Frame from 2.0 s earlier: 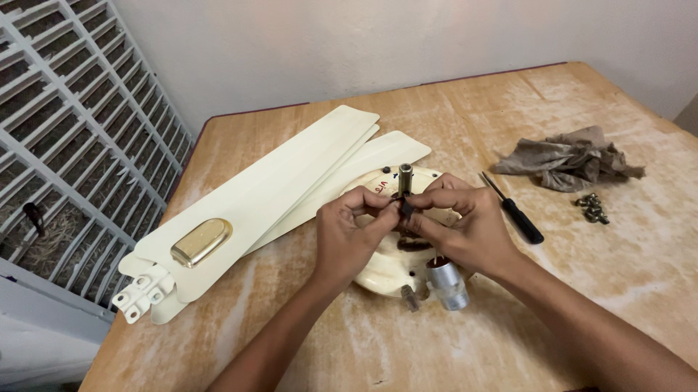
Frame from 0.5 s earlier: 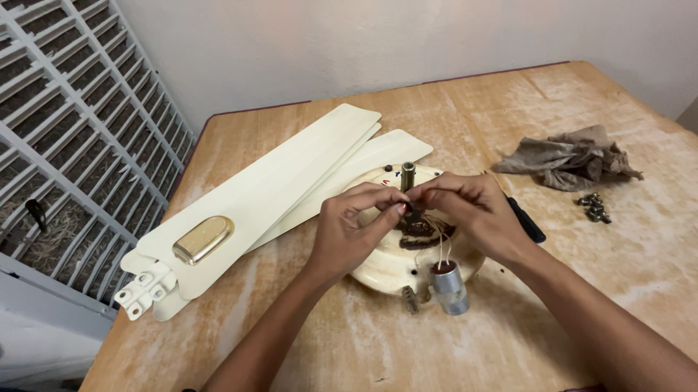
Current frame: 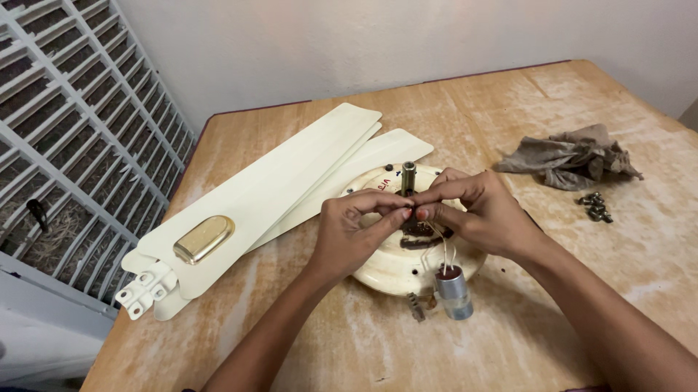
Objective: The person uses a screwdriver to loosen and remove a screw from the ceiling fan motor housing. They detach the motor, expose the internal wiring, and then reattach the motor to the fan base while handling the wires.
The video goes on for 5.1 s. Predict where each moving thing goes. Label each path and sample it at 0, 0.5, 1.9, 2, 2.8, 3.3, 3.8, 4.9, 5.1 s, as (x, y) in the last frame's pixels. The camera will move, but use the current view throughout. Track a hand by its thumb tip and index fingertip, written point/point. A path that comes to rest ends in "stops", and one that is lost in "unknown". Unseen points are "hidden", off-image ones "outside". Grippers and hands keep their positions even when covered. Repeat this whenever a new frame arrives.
silver cylindrical capacitor with bracket and wires: (454, 292) (454, 290) (448, 281) (447, 281) (443, 281) (438, 281) (429, 290) (424, 288) (422, 285)
left hand: (404, 215)/(410, 202) (400, 214)/(410, 195) (394, 209)/(405, 203) (390, 211)/(406, 205) (400, 205)/(394, 202) (405, 212)/(407, 195) (400, 206)/(401, 194) (407, 210)/(405, 202) (404, 205)/(405, 199)
right hand: (421, 215)/(408, 204) (422, 209)/(413, 205) (422, 221)/(404, 202) (422, 222)/(404, 205) (420, 219)/(410, 205) (425, 217)/(414, 206) (416, 222)/(402, 199) (418, 201)/(416, 201) (421, 197)/(420, 196)

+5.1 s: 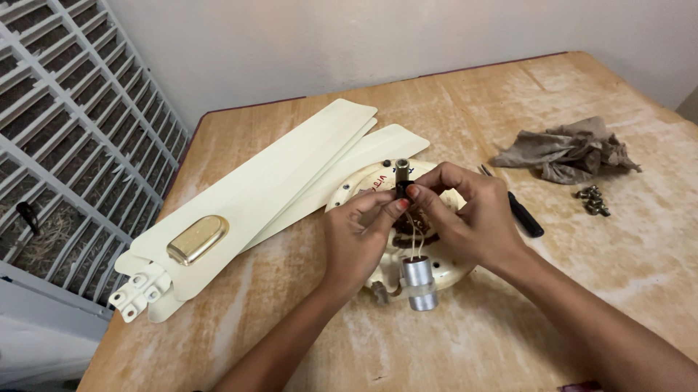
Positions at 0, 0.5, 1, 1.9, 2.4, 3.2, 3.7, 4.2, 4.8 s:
silver cylindrical capacitor with bracket and wires: (419, 283) (413, 284) (401, 286) (399, 296) (406, 294) (419, 288) (423, 289) (424, 289) (434, 283)
left hand: (400, 203)/(400, 197) (395, 204)/(395, 197) (397, 212)/(398, 201) (402, 223)/(403, 219) (402, 221)/(402, 213) (394, 217)/(399, 201) (393, 217)/(401, 201) (398, 216)/(399, 209) (401, 212)/(396, 201)
right hand: (416, 194)/(415, 193) (413, 210)/(415, 205) (433, 181)/(417, 170) (413, 215)/(393, 202) (416, 215)/(397, 201) (410, 216)/(398, 199) (401, 210)/(409, 195) (396, 202)/(415, 199) (416, 208)/(403, 188)

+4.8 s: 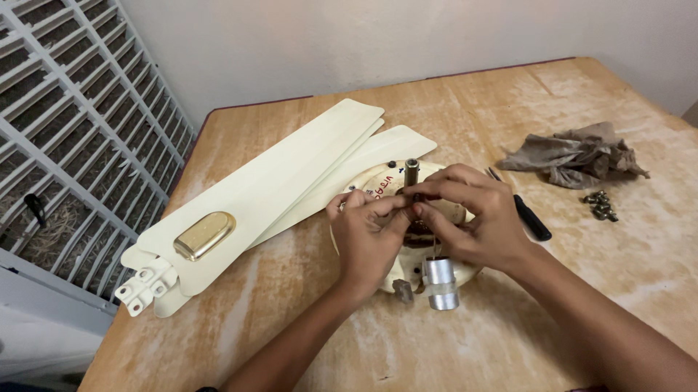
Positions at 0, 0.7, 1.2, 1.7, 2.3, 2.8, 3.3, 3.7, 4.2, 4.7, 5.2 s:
silver cylindrical capacitor with bracket and wires: (441, 283) (439, 286) (437, 286) (444, 292) (428, 295) (414, 298) (405, 297) (401, 294) (396, 291) (392, 287) (384, 276)
left hand: (409, 212)/(405, 201) (407, 215)/(407, 203) (411, 216)/(410, 203) (416, 211)/(415, 199) (410, 210)/(411, 206) (406, 209)/(414, 188) (410, 212)/(411, 200) (410, 211)/(411, 198) (404, 208)/(408, 197) (400, 202)/(404, 193) (388, 191)/(396, 190)
right hand: (426, 209)/(414, 188) (414, 207)/(419, 195) (419, 205)/(424, 196) (426, 203)/(423, 194) (429, 214)/(405, 200) (424, 211)/(424, 203) (434, 211)/(411, 190) (429, 205)/(421, 195) (431, 203)/(420, 197) (443, 183)/(427, 156) (386, 309)/(395, 245)

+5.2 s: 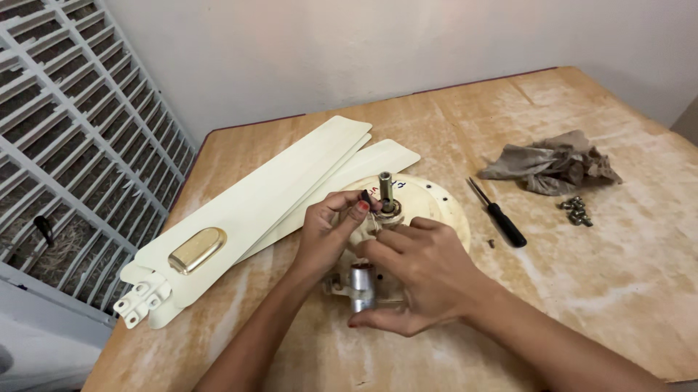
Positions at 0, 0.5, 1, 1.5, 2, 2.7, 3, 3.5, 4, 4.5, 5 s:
silver cylindrical capacitor with bracket and wires: (362, 287) (356, 291) (449, 190) (458, 166) (454, 183) (443, 203) (440, 194) (431, 184) (417, 172) (412, 177) (416, 172)
left hand: (366, 205)/(375, 203) (361, 204)/(373, 205) (369, 207)/(369, 184) (389, 217)/(373, 180) (375, 212)/(376, 183) (365, 222)/(379, 197) (379, 220)/(377, 191) (384, 216)/(375, 187) (364, 201)/(359, 190) (381, 211)/(370, 181) (393, 207)/(363, 177)
right hand: (361, 319)/(369, 257) (365, 321)/(359, 268) (465, 200)/(427, 187) (487, 155)/(441, 163) (462, 169)/(429, 169) (428, 191)/(415, 185) (433, 212)/(416, 189) (420, 203)/(406, 174) (406, 189)/(405, 148) (404, 188)/(399, 152) (414, 191)/(404, 158)

